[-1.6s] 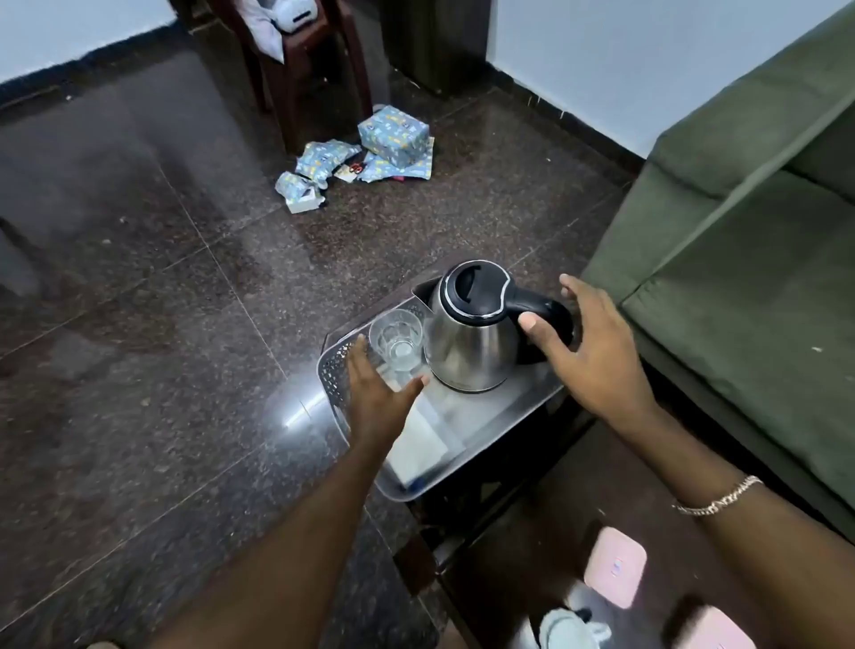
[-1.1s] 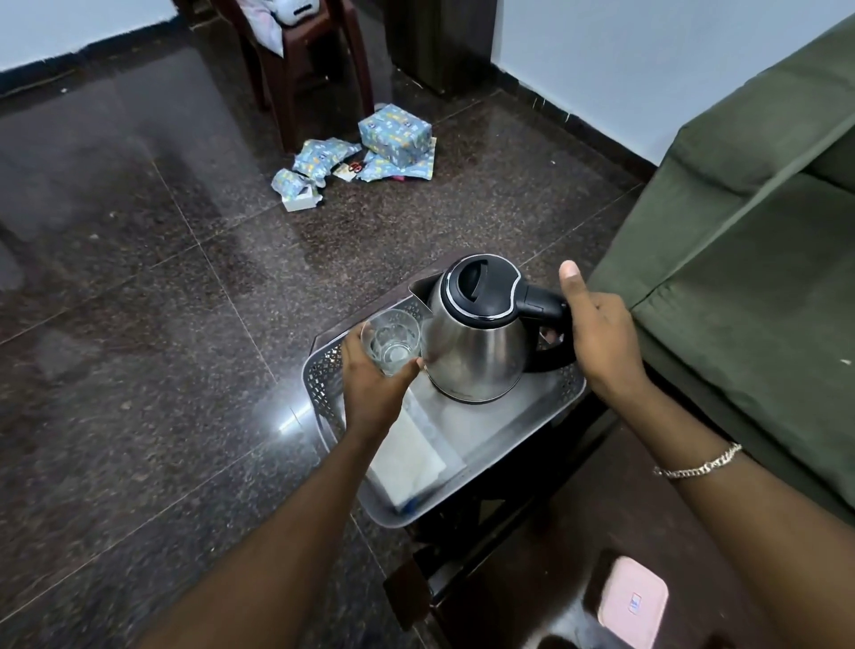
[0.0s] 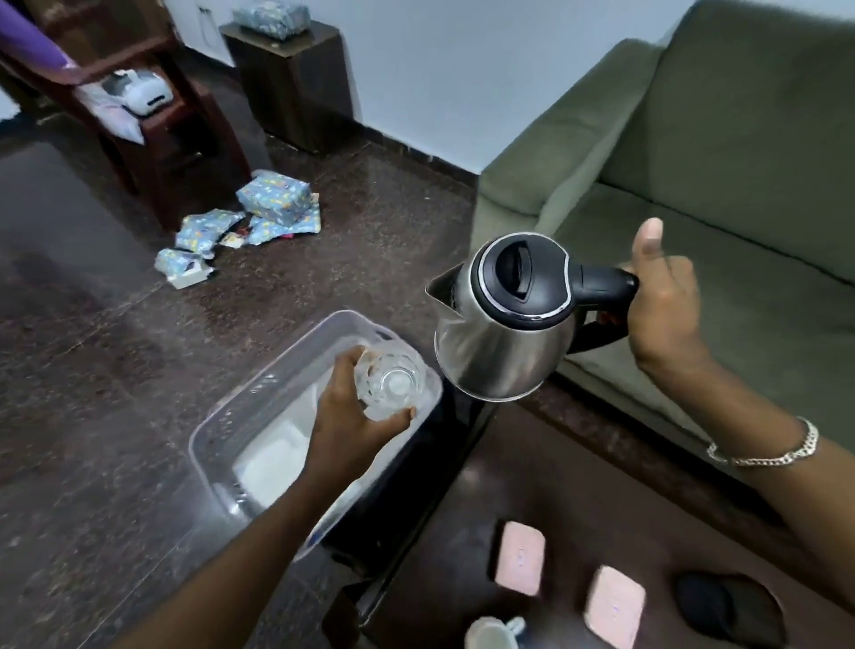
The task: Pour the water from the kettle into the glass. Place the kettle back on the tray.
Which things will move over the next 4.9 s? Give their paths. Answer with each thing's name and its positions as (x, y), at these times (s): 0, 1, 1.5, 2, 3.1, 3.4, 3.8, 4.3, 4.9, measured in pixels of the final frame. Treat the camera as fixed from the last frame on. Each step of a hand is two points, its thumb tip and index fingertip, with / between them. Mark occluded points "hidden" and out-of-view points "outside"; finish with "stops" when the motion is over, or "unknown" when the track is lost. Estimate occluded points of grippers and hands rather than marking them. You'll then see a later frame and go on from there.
steel electric kettle: (512, 316) (770, 503) (760, 516) (758, 522) (769, 520) (776, 519) (772, 514) (715, 479) (495, 379)
clear drinking glass: (390, 379) (623, 509) (617, 509) (616, 509) stops
left hand: (416, 412)/(376, 353) (626, 547)/(615, 490) (622, 547)/(611, 490) (623, 547)/(607, 486) (623, 549)/(606, 487) (627, 552)/(605, 489) (626, 551)/(588, 457) (579, 511)/(545, 413) (406, 438)/(368, 351)
right hand: (649, 216)/(616, 302) (793, 424)/(828, 476) (742, 440)/(803, 485) (725, 444)/(793, 486) (729, 442)/(805, 481) (742, 435)/(818, 481) (773, 428)/(811, 475) (780, 378)/(805, 450) (588, 278)/(601, 349)

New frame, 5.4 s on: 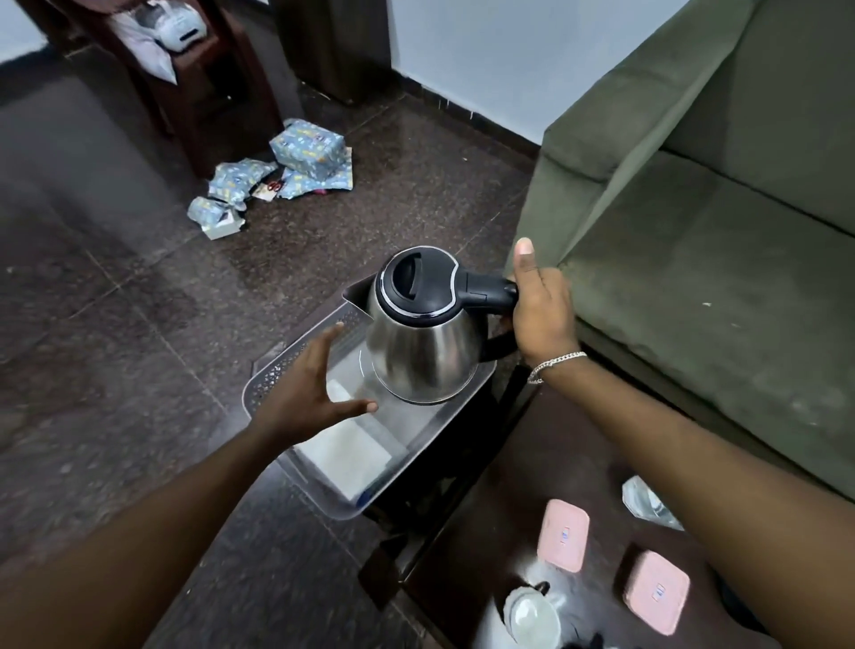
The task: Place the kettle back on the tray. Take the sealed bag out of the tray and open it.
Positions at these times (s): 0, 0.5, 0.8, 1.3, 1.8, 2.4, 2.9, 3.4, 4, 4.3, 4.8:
steel electric kettle: (426, 325) (411, 338) stops
clear zip bag with blue seal: (347, 455) (347, 455) (347, 455) (347, 455) (333, 432) (328, 413) (493, 452) (740, 511) outside outside outside
white folded tissue: (345, 458) (345, 458) (345, 458) (345, 458) (328, 438) (329, 416) (503, 447) (767, 518) hidden hidden hidden
left hand: (379, 403)/(341, 326) (358, 409)/(324, 336) (355, 420)/(329, 346) (335, 440)/(311, 382) (326, 421)/(300, 419) (338, 378)/(318, 395) (524, 432)/(471, 379) (727, 473)/(709, 419) outside (829, 515)/(851, 522) outside
right hand: (520, 239)/(518, 306) (485, 266)/(486, 320) (486, 265)/(488, 320) (451, 343)/(448, 353) (327, 473)/(351, 450) (336, 451)/(339, 402) (505, 436)/(503, 456) (762, 519)/(751, 495) outside outside outside

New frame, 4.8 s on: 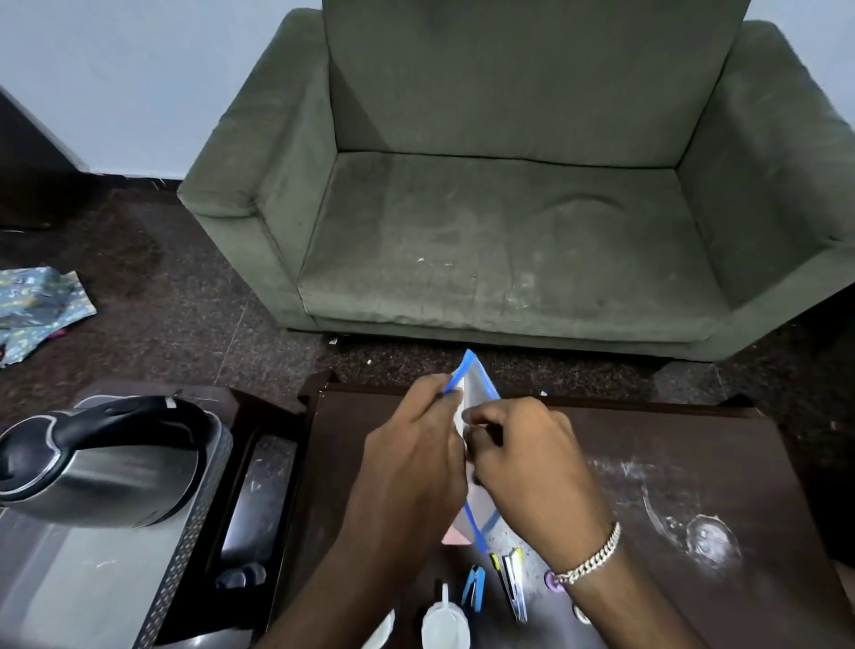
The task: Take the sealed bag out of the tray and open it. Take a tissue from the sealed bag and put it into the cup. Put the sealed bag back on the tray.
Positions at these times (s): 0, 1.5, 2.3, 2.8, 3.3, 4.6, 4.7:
clear zip bag with blue seal: (474, 442) (432, 438) (427, 443) (422, 452) (425, 449) (465, 362) (467, 353)
white folded tissue: hidden (454, 392) (557, 386) (563, 459) (537, 454) (553, 452) (553, 452)
left hand: (445, 434)/(467, 411) (395, 405)/(398, 385) (398, 428)/(402, 423) (398, 432)/(393, 430) (405, 422)/(398, 424) (430, 389)/(422, 349) (427, 377)/(421, 338)
right hand: (473, 423)/(461, 414) (459, 397)/(470, 368) (593, 380)/(584, 366) (606, 461)/(587, 444) (566, 447)/(562, 442) (530, 313)/(528, 282) (538, 303)/(545, 254)

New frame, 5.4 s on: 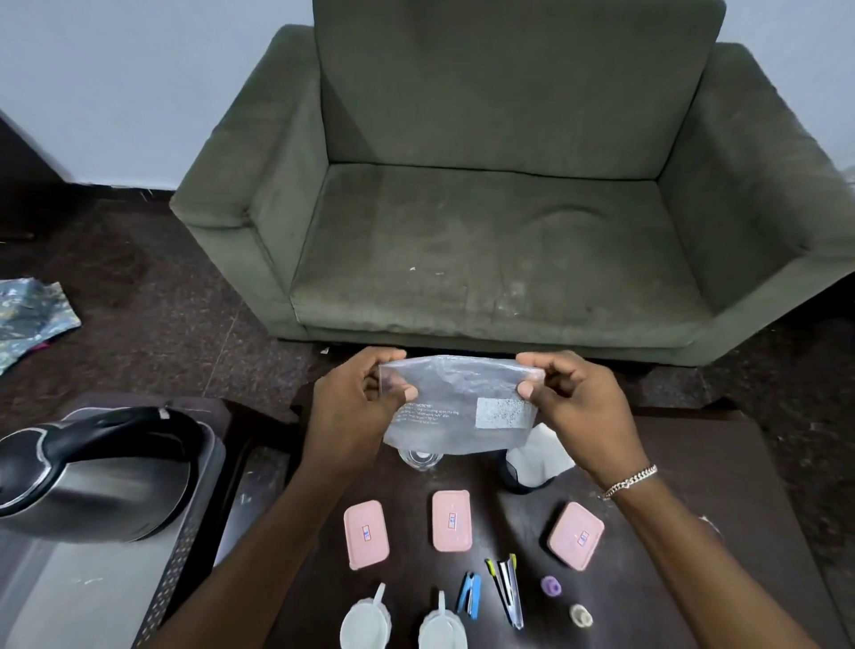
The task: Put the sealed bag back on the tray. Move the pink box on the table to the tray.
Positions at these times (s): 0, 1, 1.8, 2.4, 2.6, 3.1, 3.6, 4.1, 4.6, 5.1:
clear zip bag with blue seal: (461, 404) outside (26, 617) (40, 614) (39, 612) (29, 647) stops
small pink box: (366, 534) (366, 534) (366, 534) (366, 534) (366, 534) (366, 534) (371, 531) (358, 534) (58, 592) (38, 636)
small pink box: (452, 521) (452, 521) (452, 521) (452, 521) (452, 521) (452, 521) (448, 520) (423, 526) (158, 571) (83, 633)
left hand: (410, 391)/(407, 359) outside (65, 637)/(69, 588) outside/(89, 588) outside/(81, 596) (273, 576)/(269, 534) (367, 581)/(361, 490) (348, 564)/(356, 491) outside/(73, 532) outside/(68, 579)
right hand: (521, 387)/(515, 361) (125, 608)/(104, 598) (81, 646)/(74, 637) (80, 631)/(96, 622) (76, 639)/(87, 626) (330, 545)/(328, 517) (453, 563)/(447, 489) (422, 561)/(425, 484) (130, 634)/(174, 511) outside/(116, 585)

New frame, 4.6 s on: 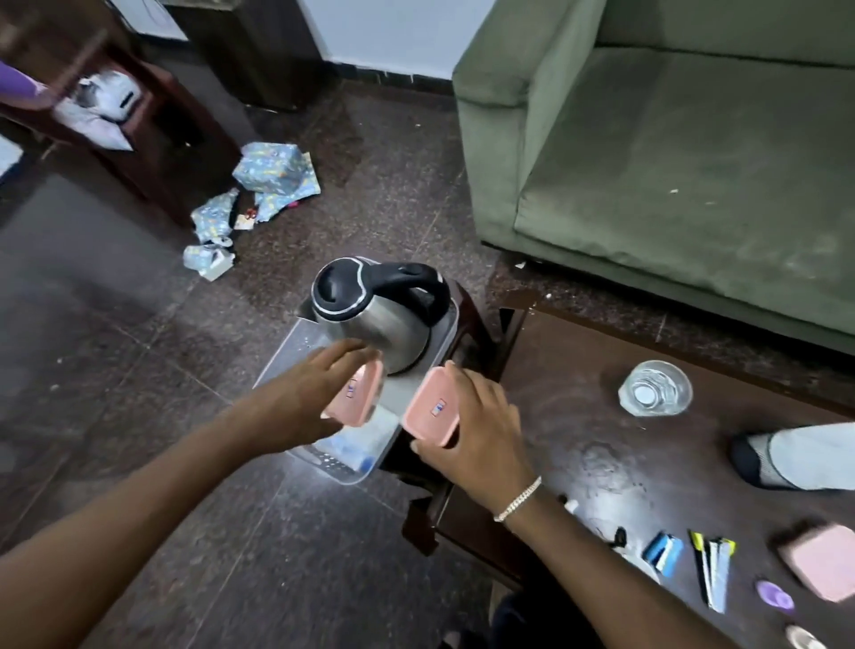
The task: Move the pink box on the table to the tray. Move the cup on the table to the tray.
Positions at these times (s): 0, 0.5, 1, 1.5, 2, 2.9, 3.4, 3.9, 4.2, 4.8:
small pink box: (357, 391) (323, 414) (335, 422) (336, 424) (333, 418) stops
small pink box: (433, 405) (354, 426) (361, 429) (359, 430) (366, 435) stops
small white cup: (552, 527) (552, 527) (552, 527) (552, 527) (552, 527) (554, 530) (556, 530) (487, 463) (379, 395) (317, 360)
small white cup: (637, 559) (637, 559) (637, 559) (637, 559) (637, 559) (632, 577) (620, 574) (546, 488) (446, 409) (389, 385)
left hand: (340, 426)/(374, 351) (303, 443)/(344, 384) (316, 447)/(359, 390) (318, 446)/(359, 391) (318, 444)/(353, 370) (554, 566)/(561, 476) (547, 558)/(553, 502) (502, 490)/(478, 453) (397, 421)/(362, 387) (332, 377)/(302, 359)
right hand: (415, 444)/(449, 363) (347, 467)/(375, 402) (359, 455)/(382, 402) (363, 437)/(375, 403) (339, 455)/(374, 394) (625, 575)/(650, 530) (613, 622)/(642, 578) (534, 520)/(561, 487) (427, 436)/(457, 399) (369, 404)/(411, 381)

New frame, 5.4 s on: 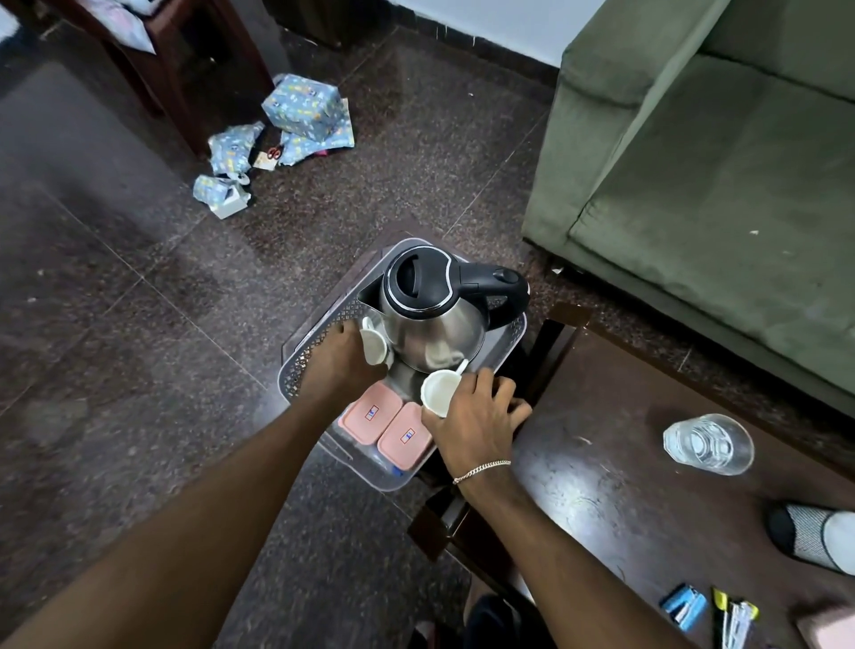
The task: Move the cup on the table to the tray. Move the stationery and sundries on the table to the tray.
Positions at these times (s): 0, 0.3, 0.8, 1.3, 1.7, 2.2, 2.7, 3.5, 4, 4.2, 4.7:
square pink box: (830, 630) (830, 630) (830, 630) (830, 630) (830, 630) (830, 630) (815, 620) (803, 623) (669, 514) (593, 461) (393, 406)
small blue stapler: (684, 606) (684, 606) (684, 606) (684, 606) (684, 606) (684, 606) (696, 605) (679, 577) (593, 483) (504, 444) (323, 388)
left hand: (389, 370)/(356, 340) (388, 367)/(359, 338) (385, 356)/(357, 331) (379, 361)/(350, 317) (461, 407)/(456, 378) (726, 600)/(732, 525) (707, 632)/(680, 576) (684, 592)/(666, 563) (598, 504)/(582, 483) (514, 461)/(497, 438) (330, 401)/(317, 386)
right hand: (420, 411)/(468, 393) (417, 414)/(466, 397) (409, 409)/(462, 390) (416, 422)/(467, 376) (509, 458)/(558, 415) (751, 630)/(792, 610) outside outside (672, 563)/(721, 495) (593, 506)/(635, 426) (370, 443)/(405, 359)

